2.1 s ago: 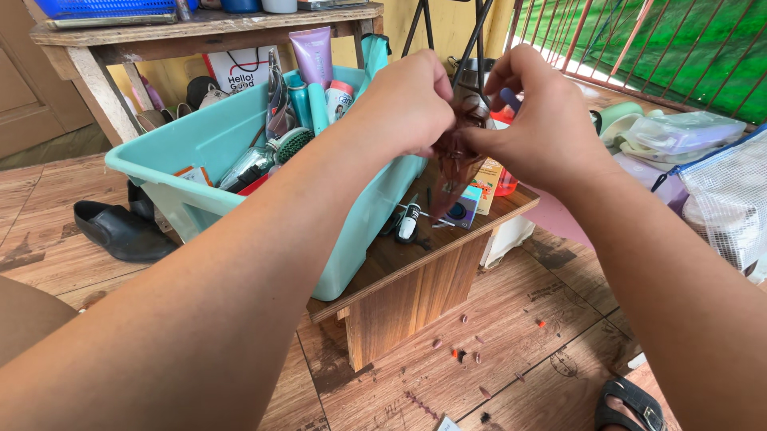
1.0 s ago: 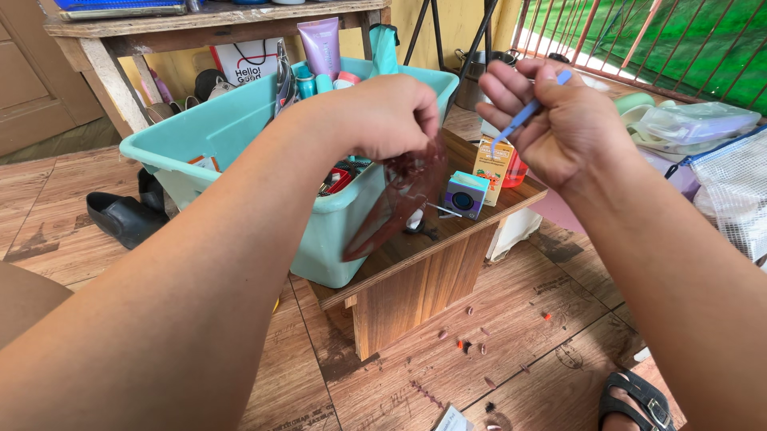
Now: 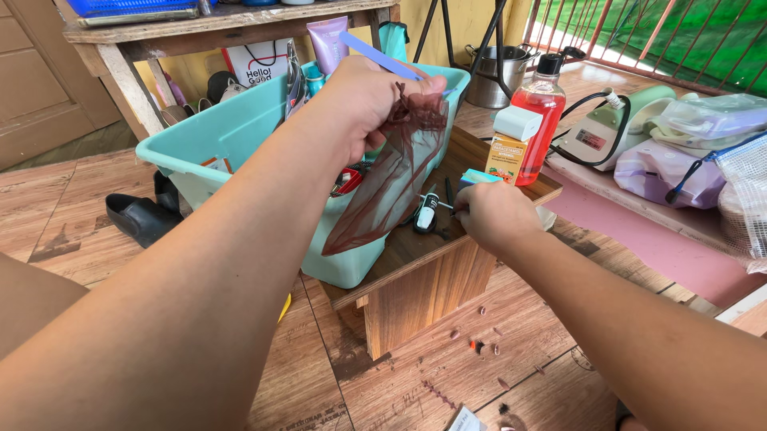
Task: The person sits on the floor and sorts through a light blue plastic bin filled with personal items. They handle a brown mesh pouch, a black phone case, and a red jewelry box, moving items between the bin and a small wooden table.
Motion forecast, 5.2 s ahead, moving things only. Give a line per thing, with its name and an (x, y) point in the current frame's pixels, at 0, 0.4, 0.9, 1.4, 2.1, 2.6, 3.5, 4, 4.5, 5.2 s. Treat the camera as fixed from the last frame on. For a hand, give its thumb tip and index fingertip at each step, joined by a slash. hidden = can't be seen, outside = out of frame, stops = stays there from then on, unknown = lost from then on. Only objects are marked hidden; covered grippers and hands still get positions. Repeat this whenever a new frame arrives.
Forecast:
brown mesh drawstring pouch: (389, 174) (394, 163) (397, 161) (398, 161) (409, 144) (393, 152) (409, 172) (397, 187) (400, 185) (389, 193)
blue plastic cuticle pusher: (381, 57) (358, 46) (360, 46) (366, 40) (410, 43) (434, 63) (463, 70) (453, 96) stops
left hand: (444, 83)/(428, 94) (433, 65)/(418, 81) (429, 62)/(417, 78) (436, 64)/(415, 83) (411, 23)/(446, 48) (418, 52)/(422, 56) (447, 66)/(447, 90) (437, 90)/(439, 110) (437, 88)/(434, 107) (439, 91)/(438, 117)
right hand: (465, 216)/(460, 211) (459, 214)/(461, 211) (480, 70)/(467, 62) (466, 65)/(456, 62) (474, 54)/(475, 60) (477, 61)/(474, 62) (502, 42)/(499, 58) outside outside/(553, 7) outside/(572, 36)

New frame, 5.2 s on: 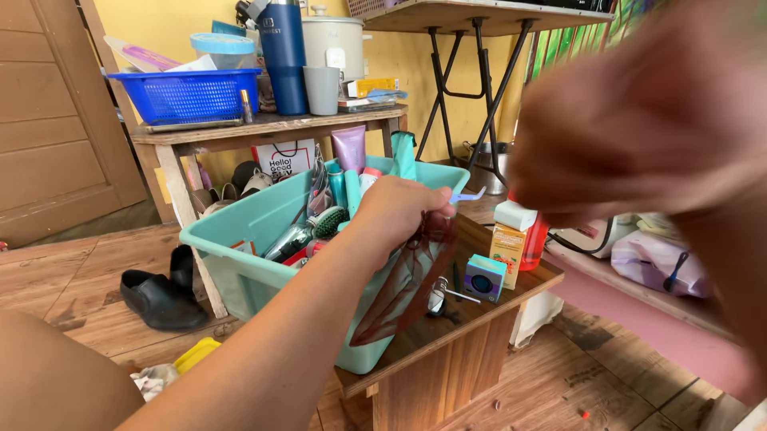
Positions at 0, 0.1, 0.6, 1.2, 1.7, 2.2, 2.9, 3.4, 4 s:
brown mesh drawstring pouch: (407, 278) (408, 276) (414, 275) (438, 270) (433, 279) (438, 271) (435, 243) (431, 242) (447, 244)
blue plastic cuticle pusher: (461, 196) (465, 196) (446, 199) (461, 210) (500, 197) (469, 222) hidden hidden hidden
small white nail polish bottle: (436, 297) (436, 297) (436, 297) (436, 297) (436, 297) (436, 297) (436, 297) (466, 252) (439, 206)
left hand: (449, 195)/(449, 214) (450, 190)/(449, 210) (429, 194)/(431, 209) (446, 224)/(429, 207) (438, 236)/(452, 240) (448, 250)/(444, 228) (439, 214)/(441, 208) (411, 208)/(429, 203) (427, 210)/(438, 195)
right hand: (535, 96)/(550, 168) (515, 146)/(537, 208) (475, 256)/(470, 262) (486, 197)/(474, 198) (492, 175)/(473, 172) (476, 227)/(474, 211) (449, 255)/(445, 247) (453, 248)/(473, 236) (455, 185)/(457, 188)

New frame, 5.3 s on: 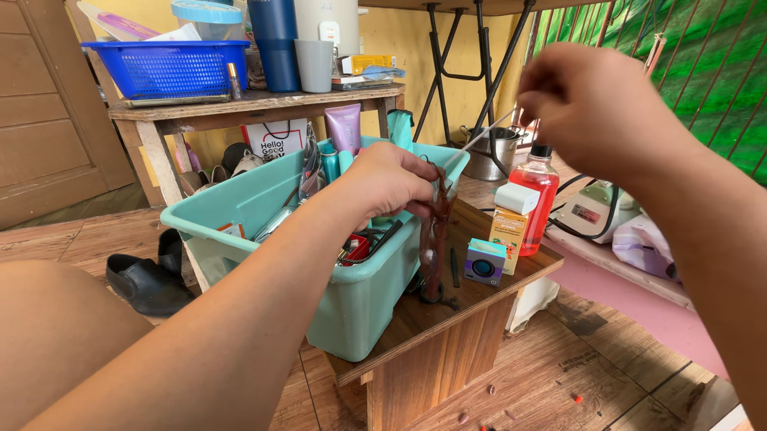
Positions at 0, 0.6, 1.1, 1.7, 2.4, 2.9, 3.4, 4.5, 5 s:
brown mesh drawstring pouch: (435, 239) (437, 228) (435, 232) (433, 235) (442, 238) (450, 231) (469, 208) (466, 217) (456, 238)
blue plastic cuticle pusher: hidden hidden hidden hidden hidden hidden (450, 211) (445, 218) (434, 234)
small white nail polish bottle: (428, 255) (429, 247) (429, 253) (427, 258) (435, 256) (445, 271) (474, 249) (452, 254) (441, 273)
thin silver metal stick: (482, 134) hidden hidden hidden hidden hidden (452, 204) (454, 196) (458, 223)
small black tweezers: (454, 267) (454, 267) hidden hidden (448, 165) hidden hidden hidden hidden
left hand: (431, 196)/(436, 179) (427, 185)/(438, 170) (426, 187)/(435, 173) (422, 192)/(432, 177) (440, 189)/(446, 173) (434, 179)/(459, 159) (437, 187)/(432, 166) (382, 157)/(387, 152) (423, 105)/(423, 113)
right hand: (527, 105)/(525, 101) (464, 168)/(463, 168) (468, 283)/(465, 279) (477, 247)/(494, 253) (455, 175)/(447, 155) (465, 170)/(455, 171) (496, 143)/(491, 149) (558, 135)/(551, 147) (525, 101)/(516, 128)

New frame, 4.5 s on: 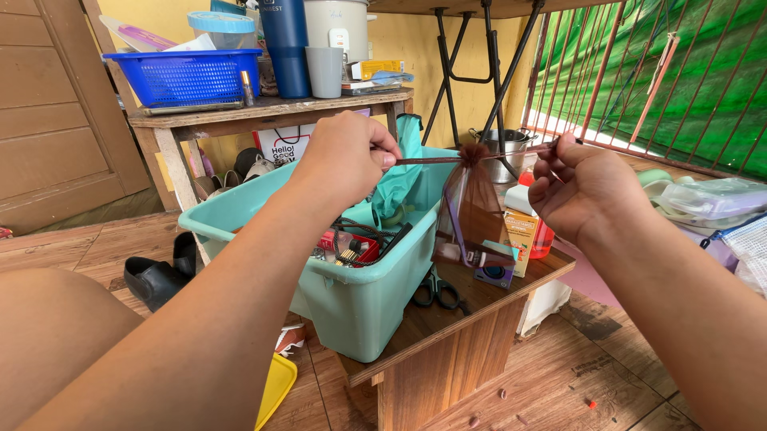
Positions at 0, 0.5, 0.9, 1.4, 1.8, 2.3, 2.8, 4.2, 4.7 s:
brown mesh drawstring pouch: (475, 218) (466, 237) (480, 265) (474, 251) (485, 264) (461, 199) (488, 175) (480, 160) (465, 253)
blue plastic cuticle pusher: (454, 219) (443, 234) (464, 276) (458, 268) (470, 282) (456, 223) hidden (479, 155) hidden
small white nail polish bottle: (461, 254) (449, 273) (467, 313) (466, 291) (474, 309) (462, 255) (480, 211) (466, 170) hidden
thin silver metal stick: (463, 198) (467, 224) (472, 249) (464, 225) (458, 206) (450, 182) hidden hidden hidden
left hand: (391, 159)/(397, 155) (432, 108)/(432, 116) (471, 116)/(475, 125) (483, 142)/(483, 139) (491, 150)/(491, 148) (407, 46)/(410, 40) (430, 150)/(410, 162) (453, 197)/(463, 177) (400, 170)/(410, 162)
right hand: (567, 136)/(560, 148) (533, 102)/(525, 130) (498, 120)/(492, 137) (493, 126)/(499, 117) (499, 113)/(501, 115) (457, 206)/(445, 214) (491, 168)/(479, 176) (470, 187)/(474, 165) (478, 264)/(477, 240)

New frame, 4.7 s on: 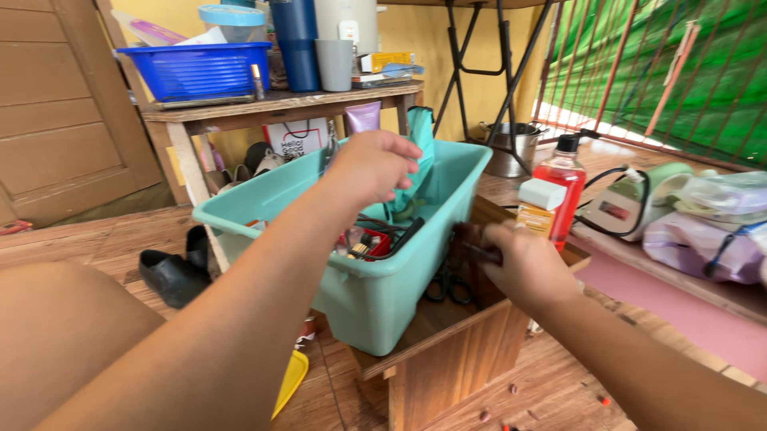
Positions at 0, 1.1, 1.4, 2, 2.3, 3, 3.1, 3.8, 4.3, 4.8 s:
brown mesh drawstring pouch: (473, 251) (474, 268) stops
black-rimmed clear phone case: (395, 236) (395, 236) (395, 236) (367, 239) (388, 148) (427, 125) (421, 138) (512, 107) (593, 113) (560, 133)
left hand: (408, 167)/(418, 159) (399, 175)/(424, 169) (365, 166)/(372, 157) (321, 177)/(314, 176) (309, 149)/(331, 155) (366, 115)/(375, 156) (371, 118)/(390, 161) (481, 109)/(510, 130) (573, 159)/(558, 159) (539, 164)/(537, 154)
right hand: (485, 262)/(485, 239) (498, 317)/(499, 313) (470, 269)/(486, 261) (397, 243)/(377, 240) (424, 125)/(414, 132) (474, 134)/(479, 125) (460, 143)/(465, 134) (544, 121)/(542, 103) (542, 148)/(511, 132) (531, 139)/(494, 133)

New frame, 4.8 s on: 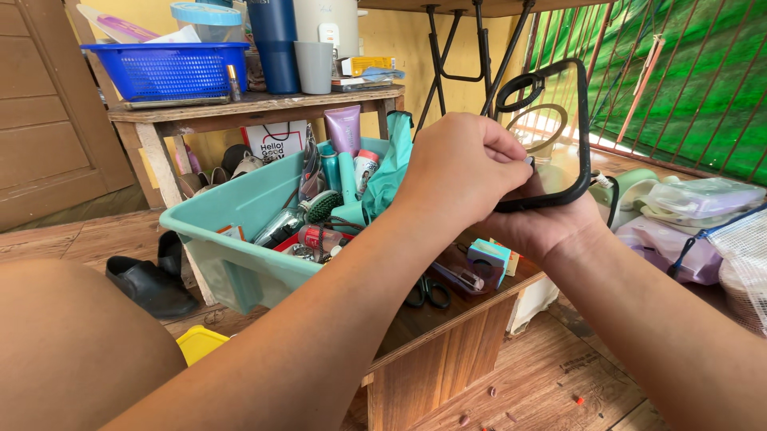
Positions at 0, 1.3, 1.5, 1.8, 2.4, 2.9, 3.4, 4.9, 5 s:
black-rimmed clear phone case: (539, 135) (558, 140) (554, 138) (540, 138) (531, 142) (531, 143) (532, 134) (464, 155) (463, 152)
left hand: (520, 165)/(518, 156) (518, 129)/(518, 126) (525, 138)/(527, 137) (530, 147)/(523, 143) (519, 160)/(513, 152) (521, 166)/(514, 153) (527, 134)/(521, 128) (455, 138)/(454, 133) (463, 154)/(456, 148)
right hand: (512, 140)/(477, 135) (530, 135)/(499, 126) (528, 145)/(500, 134) (506, 142)/(476, 132) (495, 142)/(457, 134) (491, 146)/(461, 141) (497, 144)/(468, 138) (490, 149)/(485, 150) (492, 147)/(488, 148)

